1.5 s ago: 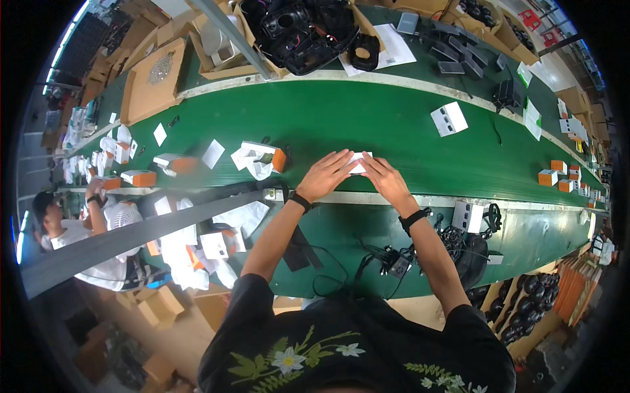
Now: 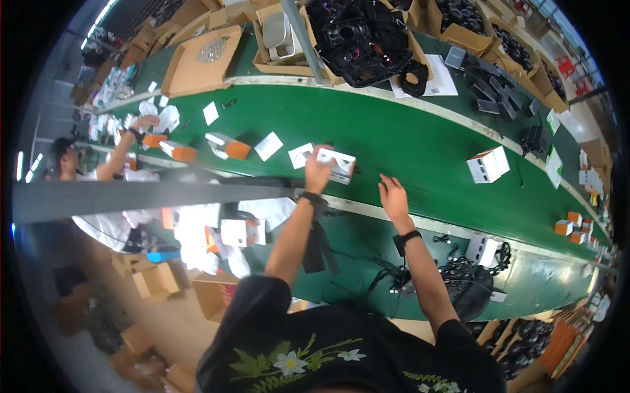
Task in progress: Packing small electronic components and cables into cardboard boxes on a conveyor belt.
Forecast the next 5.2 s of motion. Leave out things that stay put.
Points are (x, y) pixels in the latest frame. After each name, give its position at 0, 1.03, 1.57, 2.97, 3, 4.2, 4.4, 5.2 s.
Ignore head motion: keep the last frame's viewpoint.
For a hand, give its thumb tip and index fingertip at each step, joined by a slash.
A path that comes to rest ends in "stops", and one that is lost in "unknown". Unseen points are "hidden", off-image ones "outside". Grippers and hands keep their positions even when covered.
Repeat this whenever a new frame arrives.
white and orange box: (336, 165) (386, 191) (381, 188) (467, 164) stops
white printed paper cards: (301, 155) (301, 155) (301, 155) (321, 161) (322, 160) (340, 177) (346, 192) (240, 332)
white paper leaflet: (268, 146) (268, 146) (268, 146) (268, 146) (268, 146) (339, 178) (345, 194) (241, 332)
coiled black cable: hidden (340, 151) (340, 151) (361, 156) (363, 158) (427, 291) (437, 311) (430, 331)
left hand: (335, 163)/(333, 151) (378, 195)/(377, 177) (375, 186)/(372, 163) (358, 165)/(358, 155) (359, 166)/(359, 157) (352, 175)/(343, 156) (358, 173)/(354, 155) (264, 306)/(248, 312)
right hand: (382, 186)/(382, 172) (389, 195)/(389, 187) (390, 203)/(396, 192) (398, 191)/(397, 181) (392, 194)/(389, 186) (441, 277)/(438, 278) (455, 295)/(452, 296) (453, 307)/(451, 308)

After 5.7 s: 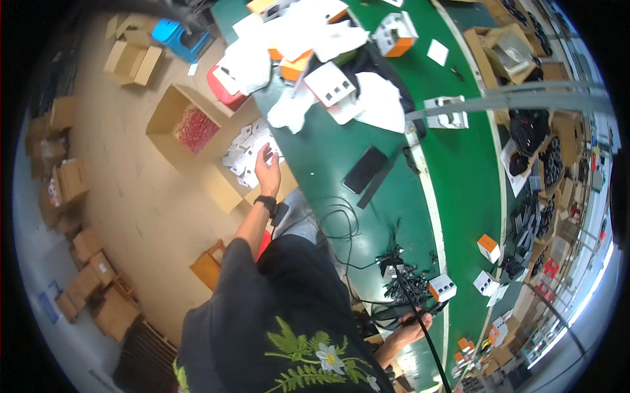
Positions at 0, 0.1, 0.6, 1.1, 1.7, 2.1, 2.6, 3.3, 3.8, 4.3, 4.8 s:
white and orange box: (446, 112) (446, 112) (448, 121) (480, 174) (488, 192) (497, 204) (489, 205) (522, 256) stops
white and orange box: (395, 34) (395, 34) (395, 34) (395, 34) (395, 34) (395, 34) (395, 34) (452, 127) (470, 181) (471, 184) (476, 197)
coiled black cable: (413, 318) (416, 311) (437, 237) (470, 175) hidden hidden hidden hidden hidden hidden hidden
coiled black cable: hidden hidden hidden hidden hidden hidden (424, 246) (422, 246) (472, 209) (470, 180) hidden
left hand: (279, 152)/(270, 144) (292, 151)/(291, 145) (432, 134)/(448, 96) (455, 166)/(466, 152) (459, 182)/(467, 176) (455, 193)/(470, 194) (456, 171)/(471, 156) (451, 134)/(465, 111) (455, 179)/(465, 160) (454, 177)/(464, 164) (462, 190)/(466, 187)
right hand: (433, 316)/(426, 311) (434, 307)/(430, 305) (438, 244)/(438, 244) (470, 187)/(473, 185) (458, 194)/(464, 193) (460, 203)/(466, 206) (453, 207)/(465, 206) (410, 251)/(413, 245) (457, 206)/(465, 205) (460, 184)/(466, 180) (455, 204)/(464, 200)

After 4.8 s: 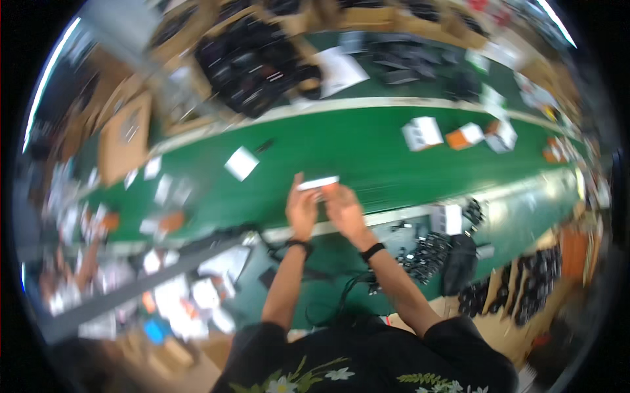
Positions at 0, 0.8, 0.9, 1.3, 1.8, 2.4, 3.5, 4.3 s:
white and orange box: (319, 190) (325, 194) (326, 195) (389, 152) (445, 132) stops
white paper leaflets: (241, 163) (241, 163) (241, 163) (241, 163) (241, 163) (220, 165) (217, 186) (183, 162)
coiled black cable: (264, 145) (264, 145) (264, 145) (264, 145) (353, 194) hidden (330, 201) (324, 201)
left hand: (317, 194)/(314, 187) (321, 208)/(325, 193) (321, 211)/(327, 194) (276, 157)/(270, 143) (350, 202)/(350, 195) (239, 168)/(217, 166) (224, 194)/(212, 184) (200, 168)/(178, 171)
right hand: (330, 206)/(328, 194) (338, 207)/(336, 197) (337, 209)/(335, 196) (381, 173)/(400, 159) (372, 201)/(366, 200) (370, 215)/(379, 199) (350, 213)/(358, 198) (351, 213)/(361, 199)

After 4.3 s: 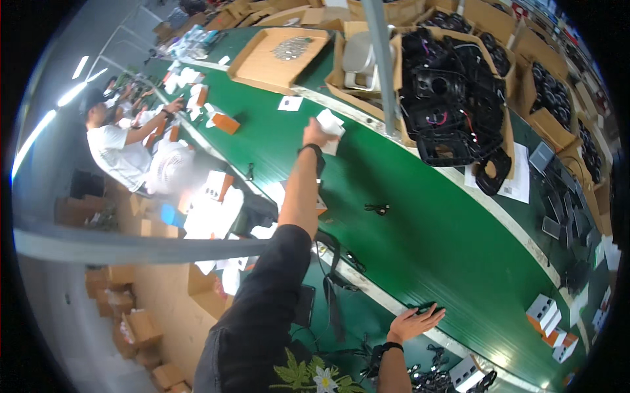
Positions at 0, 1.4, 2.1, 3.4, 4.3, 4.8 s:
white and orange box: (318, 204) (318, 204) (318, 204) hidden (360, 253) (378, 269)
white paper leaflets: (330, 125) (336, 122) (263, 370) hidden hidden hidden
coiled black cable: (425, 308) (414, 312) hidden hidden (403, 326) (409, 326)
left hand: (339, 141)/(317, 124) (338, 128)/(333, 126) (273, 365)/(272, 352) (267, 325)/(272, 331) (383, 272)/(353, 228) (374, 278)/(372, 236)
right hand: (421, 307)/(439, 304) (423, 308)/(444, 306) (429, 349)/(435, 338) outside (417, 305)/(424, 296) (429, 307)/(432, 304)

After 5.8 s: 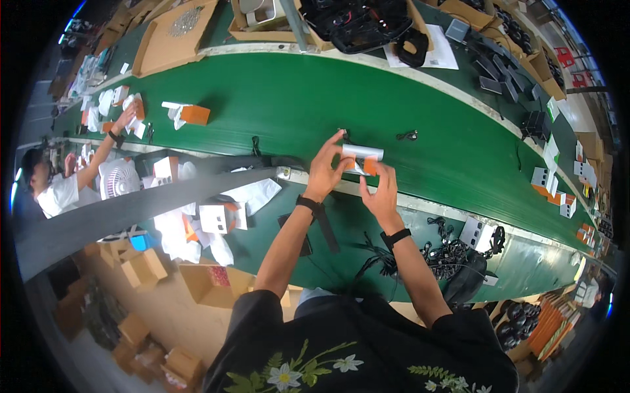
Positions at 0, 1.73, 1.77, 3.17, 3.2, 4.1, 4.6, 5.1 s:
white and orange box: (361, 160) (544, 227) stops
white and orange box: (476, 234) (476, 234) (476, 234) (506, 228) (506, 226) (544, 209) stops
white and orange box: (189, 114) (189, 114) (189, 114) (189, 114) (189, 114) (189, 114) (189, 114) (272, 108)
coiled black cable: (407, 136) (430, 141) (430, 139) hidden hidden hidden hidden hidden
coiled black cable: (345, 135) (371, 161) (374, 168) (308, 176) (312, 179) (355, 181) (418, 224) (429, 257)
left hand: (352, 162)/(349, 152) (375, 165)/(381, 162) (377, 169)/(383, 167) (317, 190)/(316, 181) (319, 191)/(319, 182) (368, 184)/(366, 173) (282, 124)/(233, 122) (290, 116)/(255, 110)
right hand: (369, 176)/(374, 160) (440, 161)/(440, 145) (439, 159)/(440, 145) (490, 237)/(488, 230) (489, 236)/(488, 229) (408, 233)/(407, 222) (425, 222)/(417, 218) (431, 251)/(433, 245)

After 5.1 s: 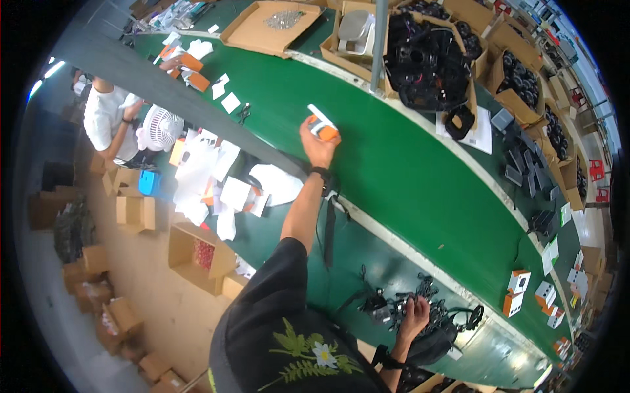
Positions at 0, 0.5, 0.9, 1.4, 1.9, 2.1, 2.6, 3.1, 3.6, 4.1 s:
white and orange box: (323, 126) (393, 213) (404, 209) (412, 213) (420, 220) (418, 226) (425, 235) (428, 233) (424, 236) (491, 254)
coiled black cable: (409, 303) (383, 218) (394, 205) (397, 208) (409, 220) (407, 226) hidden hidden hidden hidden
left hand: (340, 138)/(315, 119) (382, 225)/(377, 197) (382, 209)/(385, 196) (389, 211)/(394, 203) (396, 216)/(404, 208) (401, 222)/(407, 214) (399, 234)/(413, 225) (404, 232)/(417, 230) (399, 238)/(419, 236) (369, 179)/(365, 157)
right hand: (413, 298)/(417, 293) (388, 231)/(391, 226) (399, 216)/(403, 210) (401, 221)/(407, 215) (403, 233)/(408, 214) (400, 238)/(412, 226) (408, 243)/(422, 234) (414, 247)/(419, 237) (411, 244)/(431, 227) (461, 247)/(486, 253)

